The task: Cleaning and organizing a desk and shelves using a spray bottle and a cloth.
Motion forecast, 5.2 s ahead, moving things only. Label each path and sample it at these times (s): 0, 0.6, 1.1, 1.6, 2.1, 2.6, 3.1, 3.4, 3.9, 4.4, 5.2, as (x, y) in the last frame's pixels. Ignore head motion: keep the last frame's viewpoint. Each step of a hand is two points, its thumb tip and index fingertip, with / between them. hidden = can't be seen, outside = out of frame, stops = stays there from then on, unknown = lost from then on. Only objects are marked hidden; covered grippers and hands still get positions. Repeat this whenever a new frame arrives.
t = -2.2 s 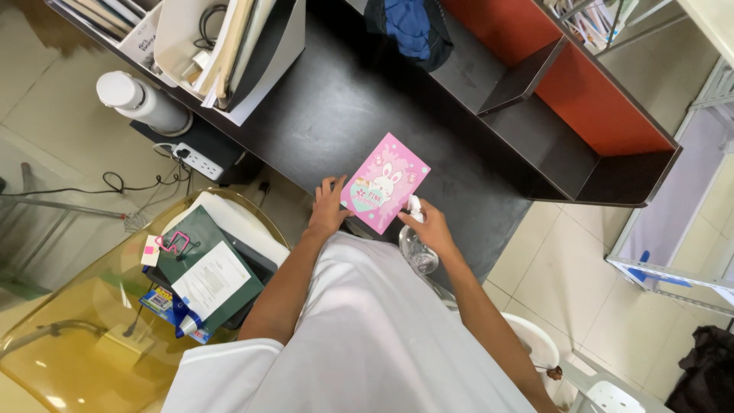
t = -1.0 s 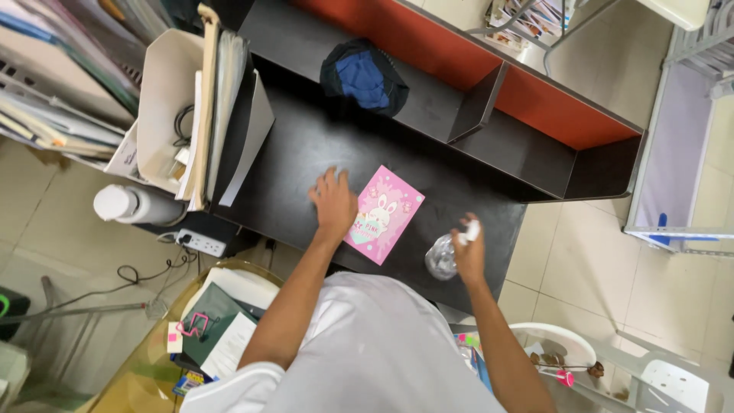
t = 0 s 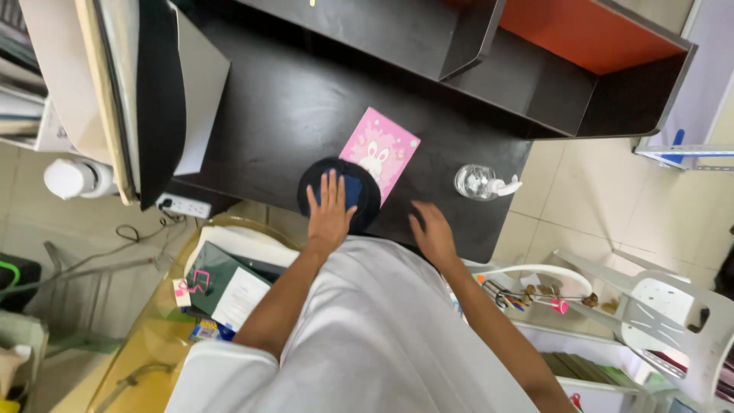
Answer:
pink bunny notebook: (374, 158) (374, 158) (374, 158) (380, 177) (373, 178) (371, 169) (347, 215) (349, 227) (306, 268) (376, 218) (375, 189)
blue and black cloth: (339, 195) (352, 187) (349, 178) (336, 130) (350, 110) (362, 206) (383, 195) (390, 220) (367, 166) (379, 163) (401, 157)
left hand: (355, 210)/(339, 180) (315, 212)/(307, 188) (309, 211)/(297, 188) (342, 238)/(347, 214) (337, 244)/(340, 216) (336, 246)/(342, 222) (336, 254)/(319, 235) (336, 256)/(322, 250) (287, 315)/(282, 315) (334, 253)/(344, 247) (405, 237)/(409, 242)
right hand: (412, 221)/(414, 207) (359, 198)/(365, 171) (340, 200)/(339, 171) (331, 156)/(320, 132) (357, 142)/(338, 119) (368, 226)/(353, 206) (378, 214)/(376, 194) (395, 242)/(384, 225) (362, 191)/(352, 171) (395, 229)/(383, 218) (407, 187)/(402, 167)

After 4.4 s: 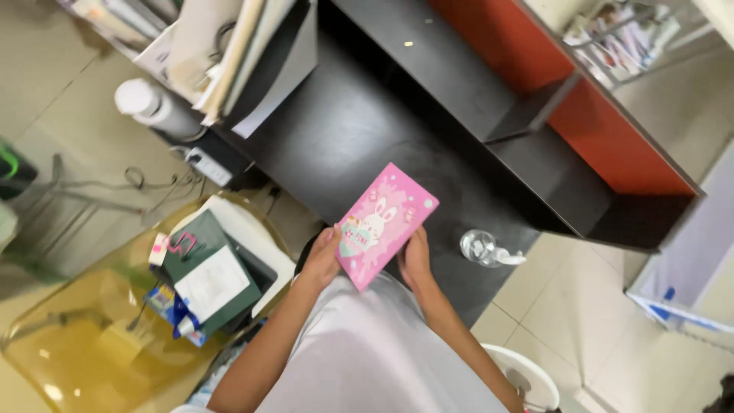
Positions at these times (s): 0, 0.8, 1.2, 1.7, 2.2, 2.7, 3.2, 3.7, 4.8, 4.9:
pink bunny notebook: (382, 225) (399, 200) (417, 185) (403, 189) (408, 208) (387, 208) (399, 243) (386, 240) (444, 145) (458, 87)
blue and black cloth: (405, 170) (425, 166) (387, 197) (463, 188) (452, 205) stops
small pink stand: (182, 243) (182, 243) (182, 243) (182, 243) (182, 243) (182, 243) (182, 243) (205, 266) (447, 27) (459, 14)
left hand: (337, 224)/(347, 226) (405, 242)/(407, 246) (401, 228)/(399, 243) (405, 234)/(402, 242) (376, 223)/(372, 231) (294, 293)/(296, 291) (169, 253)/(151, 256) (155, 299)/(160, 287) (427, 15)/(431, 15) (440, 1)/(449, 1)
right hand: (402, 223)/(394, 211) (427, 189)/(429, 171) (395, 232)/(389, 207) (460, 200)/(468, 181) (410, 228)/(411, 211) (406, 228)/(408, 216) (410, 275)/(421, 259) (402, 262)/(408, 250) (483, 200)/(483, 177) (507, 155)/(500, 118)

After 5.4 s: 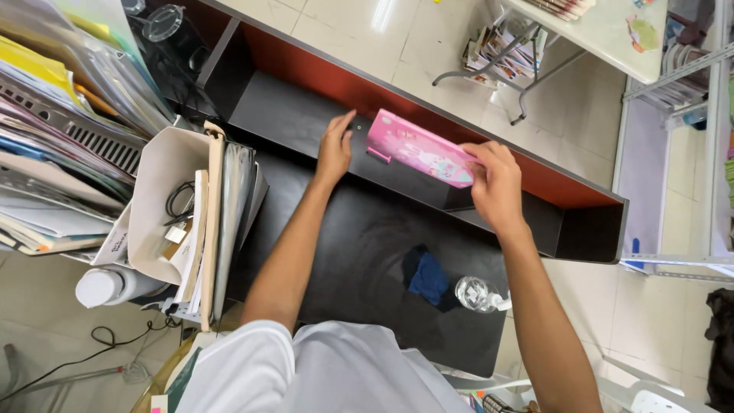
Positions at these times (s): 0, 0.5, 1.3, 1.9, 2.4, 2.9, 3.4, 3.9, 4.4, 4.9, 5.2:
pink bunny notebook: (422, 149) (404, 134) (400, 141) (385, 119) stops
small pink stand: (378, 154) (380, 152) (374, 159) (345, 160) (345, 160) (345, 160) (345, 160) (345, 160) (345, 160) hidden hidden
green folder with clipped paper: (178, 379) (178, 379) (178, 379) (178, 379) (178, 379) (196, 361) (204, 381) outside (288, 412) (358, 242) (354, 159)
left hand: (350, 134)/(356, 110) (378, 155)/(343, 136) (384, 173)/(356, 153) (276, 324)/(274, 323) outside outside outside outside outside (231, 254)/(187, 239) (260, 122)/(231, 94)
right hand: (474, 169)/(461, 148) (444, 136)/(437, 119) (436, 145)/(439, 119) (302, 313)/(307, 309) outside outside/(178, 395) outside outside outside/(371, 393) (436, 256)/(436, 240) (452, 173)/(452, 166)

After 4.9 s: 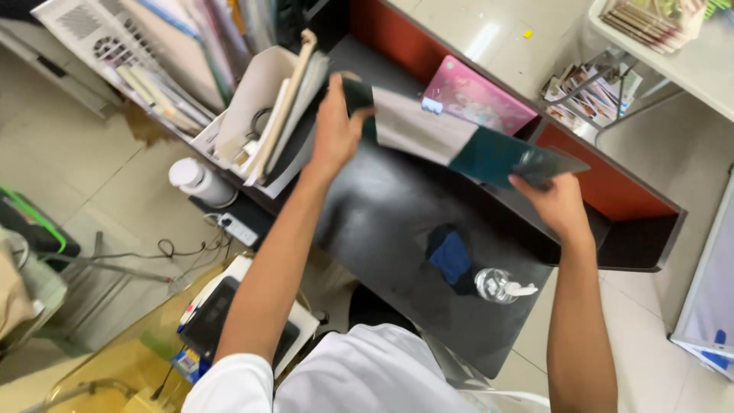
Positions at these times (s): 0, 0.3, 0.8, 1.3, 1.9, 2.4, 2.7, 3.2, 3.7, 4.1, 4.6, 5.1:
green folder with clipped paper: (459, 140) (494, 65) (519, 35) (345, 285) stops
blue and white medal ribbons: (177, 335) (177, 335) (177, 335) (177, 335) (177, 335) (208, 326) (209, 337) (198, 356) (161, 397) (116, 410) (136, 407) (283, 289)
left hand: (370, 110)/(352, 83) (415, 38)/(408, 6) (436, 31)/outside (407, 113)/(384, 99) (263, 347)/(268, 347) (175, 340)/(152, 342) (162, 353)/(162, 347) (155, 399)/(153, 393) outside outside outside (264, 351)/(241, 322)
right hand: (514, 182)/(519, 170) (551, 118)/(553, 113) (566, 82)/(577, 58) (563, 90)/(590, 61) (276, 316)/(273, 309) (248, 351)/(248, 341) (295, 361)/(296, 352) (300, 353)/(299, 344) (288, 333)/(288, 324) (290, 321)/(289, 311) (138, 382)/(96, 330) (285, 310)/(280, 294)

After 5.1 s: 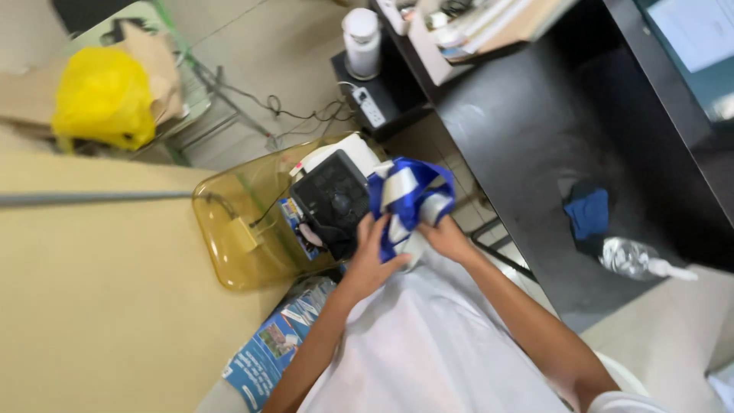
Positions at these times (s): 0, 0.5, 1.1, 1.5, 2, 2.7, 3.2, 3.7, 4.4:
blue and white medal ribbons: (409, 201) (565, 104) (578, 108) (585, 110) (594, 113) stops
pink rosette with black ribbon: (311, 235) (311, 235) (311, 235) (311, 235) (311, 235) (272, 171) (344, 194) (533, 188) (587, 137)
left hand: (404, 253)/(385, 217) (549, 121)/(541, 99) (538, 115)/(525, 105) (509, 134)/(502, 127) (386, 213)/(380, 208) (267, 178)/(261, 174) (303, 187)/(309, 180) (477, 269)/(467, 233) (577, 128)/(555, 114)
right hand: (415, 222)/(412, 204) (571, 100)/(579, 95) (563, 57)/(554, 61) (597, 74)/(589, 71) (494, 183)/(508, 168) (315, 183)/(315, 168) (342, 195)/(344, 173) (549, 191)/(536, 180) (599, 136)/(588, 128)

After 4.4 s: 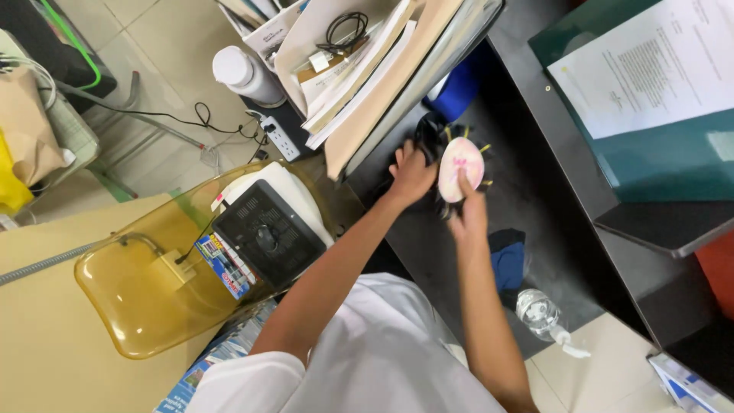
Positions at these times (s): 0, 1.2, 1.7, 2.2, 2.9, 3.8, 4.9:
pink rosette with black ribbon: (460, 169) hidden hidden hidden hidden outside hidden
colorful desk calendar: (226, 265) (226, 265) (226, 265) (188, 227) (285, 272) (677, 368) (688, 372)
left hand: (442, 162)/(426, 145) (352, 290)/(348, 266) (230, 245)/(204, 242) (188, 240)/(163, 235) (238, 298)/(244, 285) (629, 370)/(670, 376) (717, 391)/outside
right hand: (462, 171)/(457, 160) (447, 179)/(459, 163) (251, 227)/(257, 210) (258, 219)/(271, 202) (282, 284)/(285, 267) outside outside

